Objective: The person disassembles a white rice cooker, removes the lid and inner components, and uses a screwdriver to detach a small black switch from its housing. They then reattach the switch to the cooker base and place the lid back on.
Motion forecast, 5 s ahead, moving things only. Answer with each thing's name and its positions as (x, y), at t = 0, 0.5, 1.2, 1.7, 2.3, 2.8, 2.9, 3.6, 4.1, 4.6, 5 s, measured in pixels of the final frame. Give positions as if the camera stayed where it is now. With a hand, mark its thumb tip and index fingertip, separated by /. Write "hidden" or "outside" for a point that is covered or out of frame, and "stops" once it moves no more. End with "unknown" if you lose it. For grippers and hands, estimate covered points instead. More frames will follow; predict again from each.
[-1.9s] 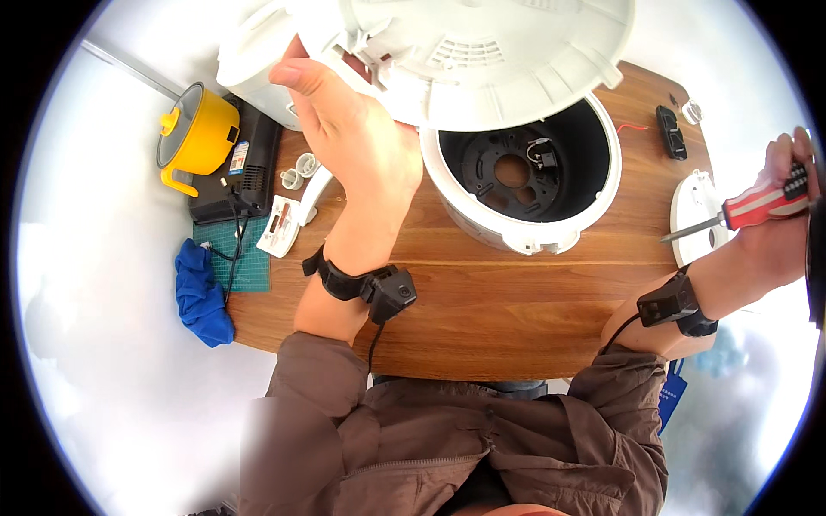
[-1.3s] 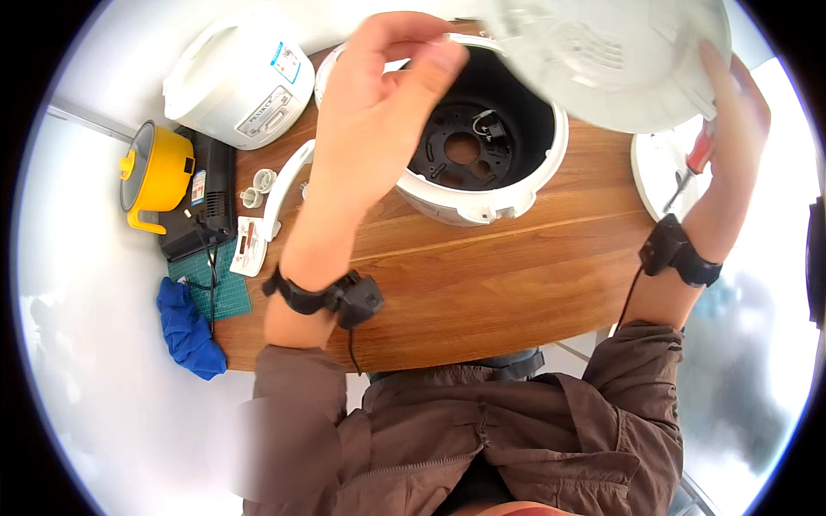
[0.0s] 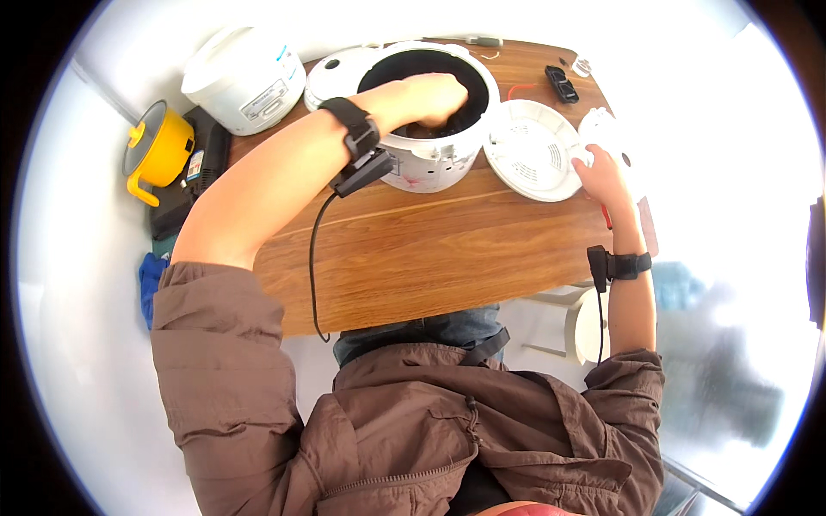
white round vented plastic cover: (534, 150) (513, 128) stops
red and white striped screwdriver: (607, 215) (628, 176) (518, 18) (487, 14) (459, 19) (430, 14) (429, 14) (404, 17) (420, 47) (461, 118) (470, 120)
small black switch with white wires: hidden (412, 56) (335, 33) (328, 29) (308, 32) (271, 32) (260, 33) (218, 49) (232, 48) (284, 59) (336, 80)
left hand: (432, 114)/(436, 112) (400, 60)/(397, 60) (346, 49)/(350, 22) (322, 40)/(352, 21) (311, 43)/(324, 22) (285, 37)/(308, 17) (270, 38)/(299, 19) (238, 42)/(258, 35) (254, 43)/(287, 34) (305, 69)/(349, 58) (359, 95)/(367, 88)
right hand: (574, 157)/(586, 148) (624, 92)/(632, 80) (634, 27)/outside (604, 15)/outside (577, 16)/outside outside outside (452, 10)/outside (464, 42)/(457, 26) (501, 119)/(469, 130) (505, 117)/(482, 135)

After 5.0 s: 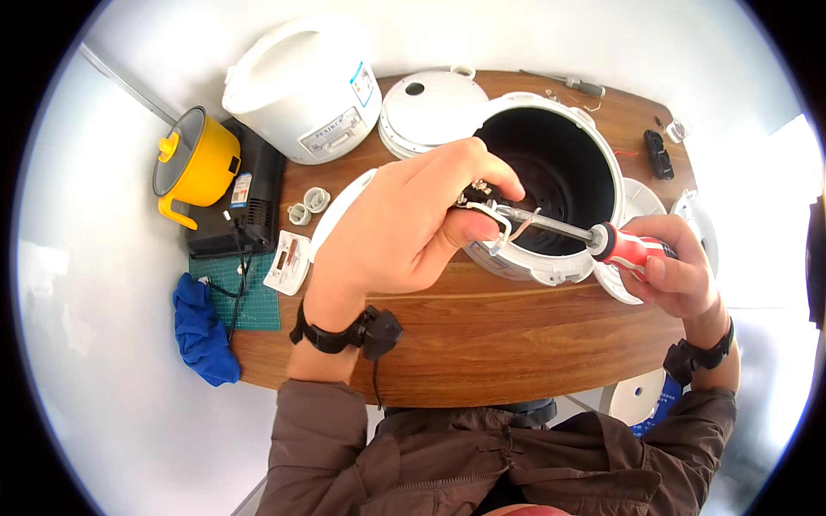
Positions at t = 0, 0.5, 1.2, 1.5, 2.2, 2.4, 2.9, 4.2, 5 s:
red and white striped screwdriver: (604, 243) (584, 236) (617, 234) (609, 250) (588, 319) (583, 325) (570, 328) (538, 336) (533, 333)
small black switch with white wires: (483, 200) (476, 206) (485, 209) (494, 220) (478, 317) (474, 319) (474, 315) (462, 334) (462, 334)
left hand: (516, 238)/(501, 185) (480, 214)/(485, 190) (513, 244)/(502, 200) (506, 252)/(502, 210) (485, 361)/(505, 295) (490, 361)/(505, 302) (486, 359)/(494, 301) (469, 357)/(473, 323) (470, 329)/(459, 321)
right hand: (649, 268)/(607, 256) (621, 265)/(595, 244) (640, 271)/(639, 221) (642, 290)/(626, 238) (624, 345)/(607, 300) (615, 350)/(599, 309) (598, 349)/(587, 315) (565, 346)/(555, 324) (560, 342)/(546, 317)

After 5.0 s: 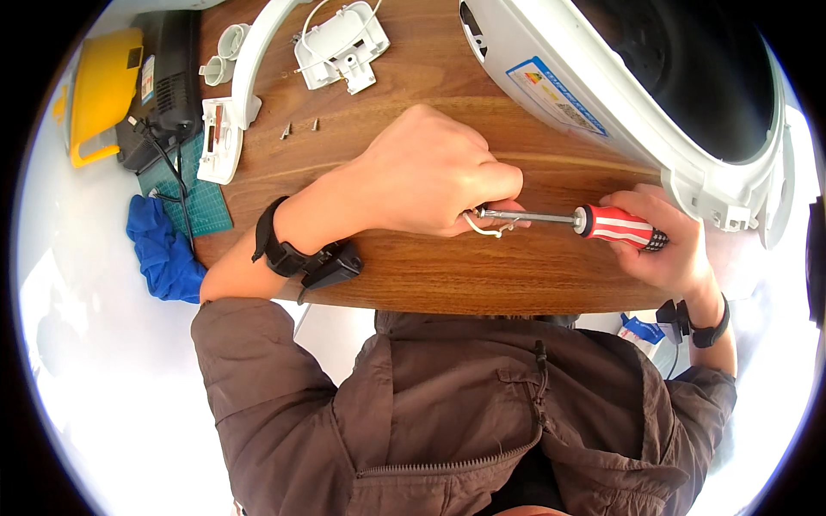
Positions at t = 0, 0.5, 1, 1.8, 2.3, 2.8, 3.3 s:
red and white striped screwdriver: (587, 222) (591, 225) (589, 223) (590, 215) (602, 208) stops
small black switch with white wires: (483, 215) (482, 216) (483, 215) (482, 214) (480, 202) (475, 194) (475, 194)
left hand: (496, 207)/(479, 195) (511, 209)/(466, 192) (511, 205)/(468, 192) (502, 210)/(474, 203) (490, 195)/(479, 195) (486, 193)/(477, 192) (482, 188)/(478, 188)
right hand: (621, 246)/(611, 205) (622, 241)/(615, 202) (624, 233)/(615, 198) (620, 212)/(622, 184) (669, 249)/(641, 187) (629, 247)/(642, 195) (635, 251)/(646, 192)

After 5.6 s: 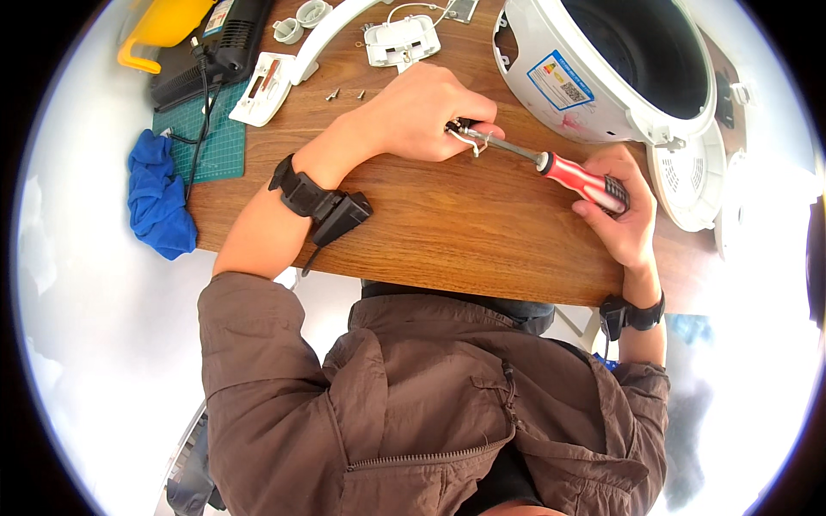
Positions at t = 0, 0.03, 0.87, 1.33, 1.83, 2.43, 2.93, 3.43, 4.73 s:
red and white striped screwdriver: (558, 169) (558, 169) (553, 174) (554, 171) (558, 170) (564, 169) (560, 172) (561, 167) (578, 160)
small black switch with white wires: (462, 129) (462, 129) (463, 136) (464, 133) (462, 130) (464, 130) (460, 132) (460, 131) (442, 100)
left hand: (471, 135)/(463, 130) (471, 135)/(463, 130) (476, 141)/(458, 135) (476, 138)/(461, 132) (473, 136)/(459, 131) (474, 137)/(463, 131) (472, 138)/(459, 131) (474, 138)/(460, 131) (459, 103)/(452, 102)
right hand: (580, 197)/(590, 164) (578, 198)/(589, 163) (581, 210)/(588, 164) (576, 197)/(585, 160) (589, 205)/(593, 169) (589, 199)/(605, 158) (603, 194)/(604, 168) (610, 188)/(604, 162) (604, 197)/(608, 173)

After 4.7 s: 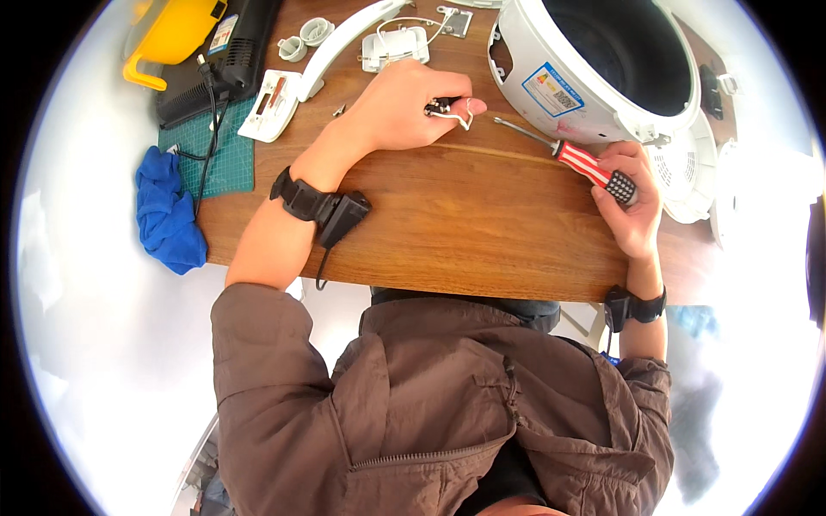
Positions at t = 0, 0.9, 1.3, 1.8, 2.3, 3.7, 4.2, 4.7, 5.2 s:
red and white striped screwdriver: (573, 157) (587, 101) (592, 104) (592, 104) (592, 104) (592, 104) (543, 90) (530, 66) (511, 77)
small black switch with white wires: (443, 108) (462, 115) (465, 117) (466, 111) (473, 114) (474, 56) (450, 37) outside outside
left hand: (459, 111)/(452, 110) (477, 121)/(470, 120) (477, 122)/(474, 118) (470, 117)/(472, 103) (475, 105)/(470, 96) (476, 62)/(488, 44) (440, 32)/(477, 22) outside outside
right hand: (599, 190)/(602, 167) (607, 129)/(610, 103) (571, 117)/(575, 100) (485, 117)/(489, 108) (481, 109)/(488, 109) (556, 74)/(561, 74) (571, 108)/(569, 96) (554, 96)/(550, 65) (516, 91)/(513, 63)

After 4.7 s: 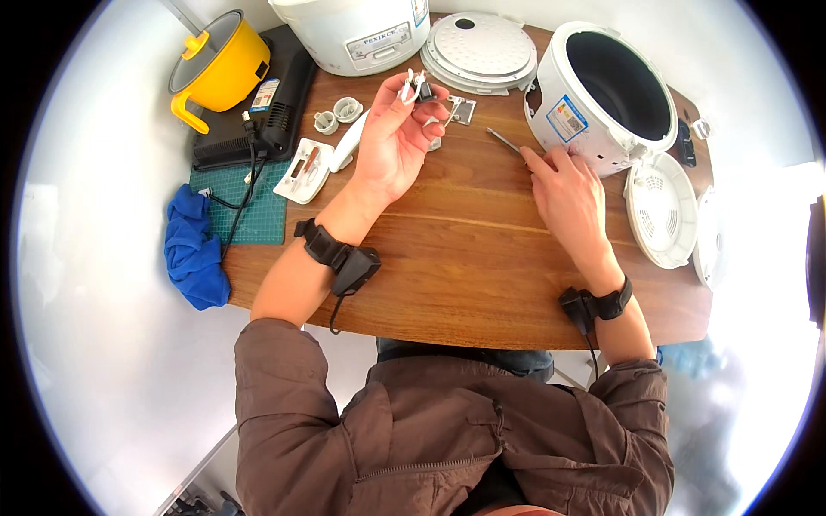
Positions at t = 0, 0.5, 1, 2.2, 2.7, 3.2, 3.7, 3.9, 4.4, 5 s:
red and white striped screwdriver: (519, 151) (503, 162) (499, 160) (512, 140) (509, 137) (497, 139) (504, 142) (514, 144) (524, 159) (541, 142)
small black switch with white wires: (421, 90) (431, 96) (439, 103) (435, 101) (427, 100) (422, 100) (428, 102) (441, 109) (443, 117) (445, 117)
left hand: (406, 93)/(419, 77) (419, 93)/(429, 81) (432, 98)/(437, 80) (431, 100)/(430, 84) (422, 96)/(421, 83) (416, 96)/(415, 84) (421, 96)/(421, 85) (435, 103)/(435, 93) (440, 110)/(440, 106) (435, 109)/(449, 95)
right hand: (540, 174)/(535, 148) (508, 173)/(506, 148) (506, 185)/(505, 152) (568, 148)/(541, 144) (541, 156)/(535, 137) (540, 156)/(525, 139) (541, 162)/(532, 141) (549, 160)/(540, 144) (552, 168)/(551, 157) (567, 165)/(570, 155)

